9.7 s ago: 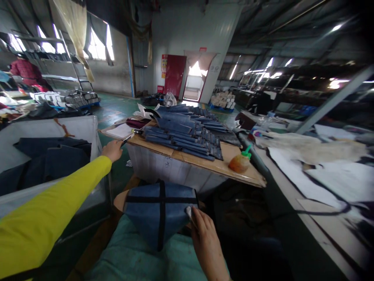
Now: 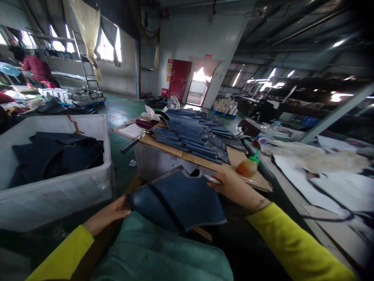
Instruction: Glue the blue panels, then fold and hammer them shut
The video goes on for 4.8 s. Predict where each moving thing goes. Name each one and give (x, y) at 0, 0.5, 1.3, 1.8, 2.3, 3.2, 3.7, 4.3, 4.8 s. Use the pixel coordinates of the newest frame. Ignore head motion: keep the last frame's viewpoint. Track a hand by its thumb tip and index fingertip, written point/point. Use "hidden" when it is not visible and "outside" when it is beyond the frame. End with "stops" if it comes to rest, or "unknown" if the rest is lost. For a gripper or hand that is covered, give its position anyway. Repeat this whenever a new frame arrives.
blue panel with black tape: (175, 201) (175, 210) (173, 205) (171, 201) (173, 202) (169, 202) (173, 204) (172, 208) (173, 208)
small gray scraper: (213, 180) (216, 188) (212, 192) (218, 205) (216, 208) (203, 200) (185, 198) (177, 199) (177, 200)
left hand: (130, 208)/(134, 193) (132, 205)/(134, 198) (200, 205)/(207, 196) (198, 208)/(207, 200) (208, 209)/(210, 201) (197, 208)/(201, 203) (179, 207)/(185, 200) (168, 218)/(173, 203) (166, 216)/(170, 200)
right hand: (209, 182)/(212, 186) (212, 188)/(210, 189) (206, 193)/(204, 192) (211, 206)/(207, 201) (214, 210)/(207, 204) (206, 209)/(200, 198) (194, 212)/(184, 196) (183, 206)/(176, 197) (183, 205)/(177, 197)

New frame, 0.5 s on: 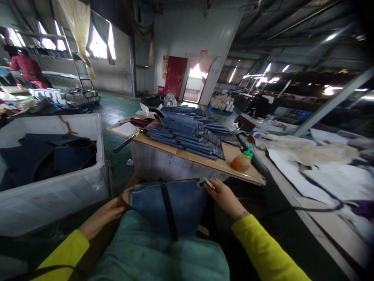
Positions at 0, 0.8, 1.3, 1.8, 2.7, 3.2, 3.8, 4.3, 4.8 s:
blue panel with black tape: (168, 208) (167, 202) (165, 199) (167, 200) (163, 200) (166, 202) (166, 205) stops
small gray scraper: (209, 184) (207, 188) (212, 201) (210, 204) (197, 196) (178, 195) (170, 196) stops
left hand: (124, 205)/(128, 197) (193, 201)/(200, 192) (192, 204)/(200, 196) (202, 205)/(204, 197) (190, 204)/(194, 199) (172, 204)/(179, 197) (161, 216)/(166, 200) (159, 213)/(163, 198) (158, 203)/(160, 197)
right hand: (205, 184)/(204, 185) (201, 189)/(198, 189) (205, 202)/(202, 197) (207, 205)/(201, 200) (200, 205)/(193, 194) (187, 208)/(177, 193) (176, 203)/(170, 195) stops

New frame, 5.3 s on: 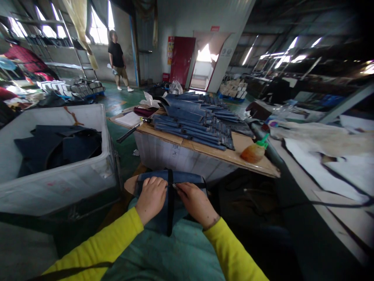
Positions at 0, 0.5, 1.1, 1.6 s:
right hand: (179, 190)/(174, 186) (179, 191)/(172, 189) (178, 188)/(172, 182) (185, 197)/(177, 187)

